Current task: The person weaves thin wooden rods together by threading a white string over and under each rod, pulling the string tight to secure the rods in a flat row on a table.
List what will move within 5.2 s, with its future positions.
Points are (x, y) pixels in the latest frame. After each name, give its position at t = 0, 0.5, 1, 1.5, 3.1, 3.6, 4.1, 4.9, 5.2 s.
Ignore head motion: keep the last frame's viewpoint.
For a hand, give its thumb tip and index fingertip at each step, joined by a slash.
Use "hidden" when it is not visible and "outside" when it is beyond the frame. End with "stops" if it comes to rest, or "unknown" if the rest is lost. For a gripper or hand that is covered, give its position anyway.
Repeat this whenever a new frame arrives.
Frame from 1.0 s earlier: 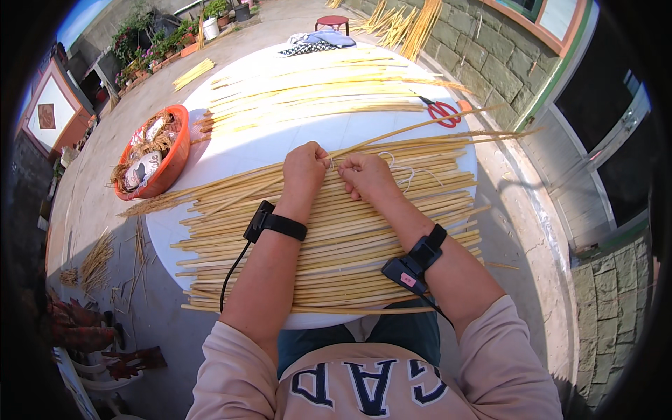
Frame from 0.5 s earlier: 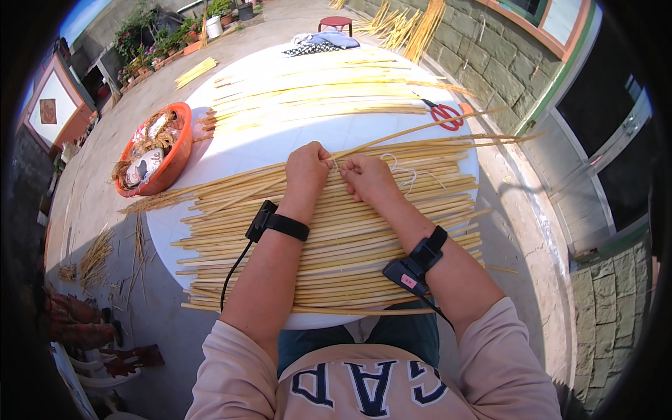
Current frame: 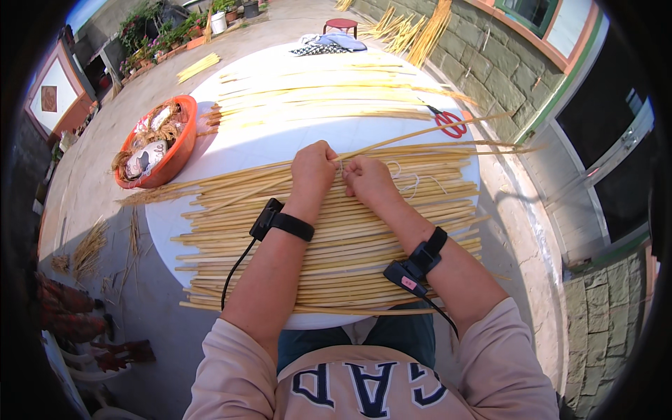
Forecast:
white string: (399, 173) (400, 174) (407, 176) (411, 178) hidden (382, 163) (375, 160) (378, 84) (388, 79)

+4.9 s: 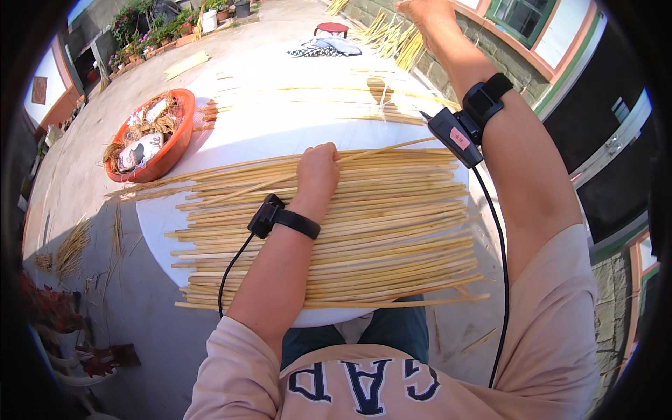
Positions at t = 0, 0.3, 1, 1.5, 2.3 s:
long thin wooden rod: (346, 159) (348, 154) (348, 97) (290, 41) (195, 75)
white string: (376, 89) (383, 85) (503, 76) (474, 39) (481, 85)
left hand: (337, 162)/(334, 160) (337, 160)/(335, 159) (314, 103)/(313, 101) (237, 69)/(237, 67) (82, 139)/(83, 141)
right hand: (395, 7)/(406, 10) (396, 4)/(404, 8) (521, 29)/(517, 25) (540, 74)/(534, 70) (584, 96)/(581, 91)

